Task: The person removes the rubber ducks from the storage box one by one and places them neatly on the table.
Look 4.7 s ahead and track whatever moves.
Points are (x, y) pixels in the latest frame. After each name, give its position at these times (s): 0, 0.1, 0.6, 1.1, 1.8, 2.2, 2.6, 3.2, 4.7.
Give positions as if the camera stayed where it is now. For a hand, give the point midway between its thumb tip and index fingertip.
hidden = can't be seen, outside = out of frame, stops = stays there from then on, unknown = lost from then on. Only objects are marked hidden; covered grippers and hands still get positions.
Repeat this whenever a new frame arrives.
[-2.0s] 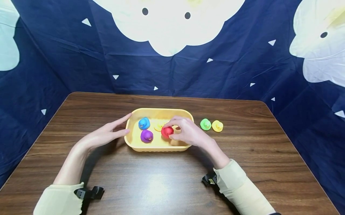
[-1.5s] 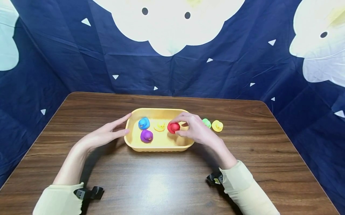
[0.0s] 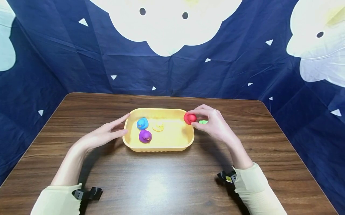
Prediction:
red rubber duck: (190, 118) (192, 118) (200, 117) (209, 117) (222, 117) (226, 118) (229, 118) (232, 118) (228, 125)
right hand: (185, 120) (187, 119) (196, 118) (204, 118) (218, 118) (222, 117) (226, 118) (229, 118) (225, 125)

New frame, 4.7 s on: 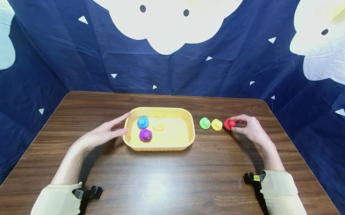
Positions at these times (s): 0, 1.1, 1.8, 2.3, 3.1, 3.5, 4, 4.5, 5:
right hand: (226, 125) (225, 126) (228, 119) (227, 112) (206, 104) (198, 104) (184, 106) (171, 109) (162, 112)

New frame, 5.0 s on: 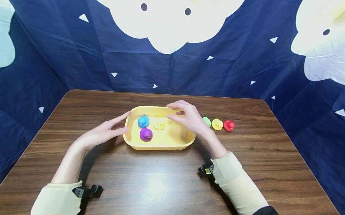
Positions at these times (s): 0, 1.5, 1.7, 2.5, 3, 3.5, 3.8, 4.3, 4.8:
right hand: (163, 112) (154, 121) (153, 121) (154, 124) stops

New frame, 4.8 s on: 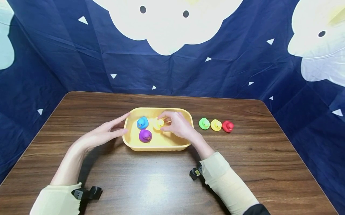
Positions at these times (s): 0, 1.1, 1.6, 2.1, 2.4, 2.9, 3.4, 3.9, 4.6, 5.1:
yellow rubber duck: (158, 124) (170, 116) (176, 113) (184, 113) (189, 114) (200, 117) (205, 120) (208, 123) (208, 130) (206, 133)
right hand: (155, 125) (164, 117) (172, 114) (180, 114) (185, 115) (196, 118) (202, 120) (204, 124) (205, 131) (203, 134)

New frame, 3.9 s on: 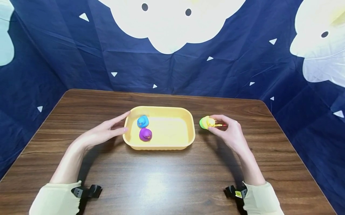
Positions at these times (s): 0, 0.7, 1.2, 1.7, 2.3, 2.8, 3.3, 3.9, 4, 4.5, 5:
yellow rubber duck: (209, 122) (209, 129) (207, 133) stops
right hand: (205, 123) (205, 131) (203, 134) (203, 136) (203, 136) (204, 137) (203, 137) (206, 133) (207, 131) (204, 123) (194, 115)

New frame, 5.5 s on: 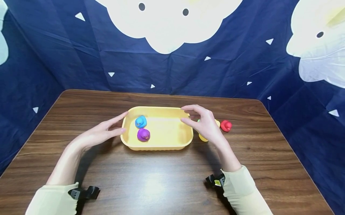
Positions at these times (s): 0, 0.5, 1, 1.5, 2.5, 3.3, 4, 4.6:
right hand: (177, 114) (167, 115) (156, 116) (148, 118) (138, 126) (136, 133) (136, 136) (137, 137)

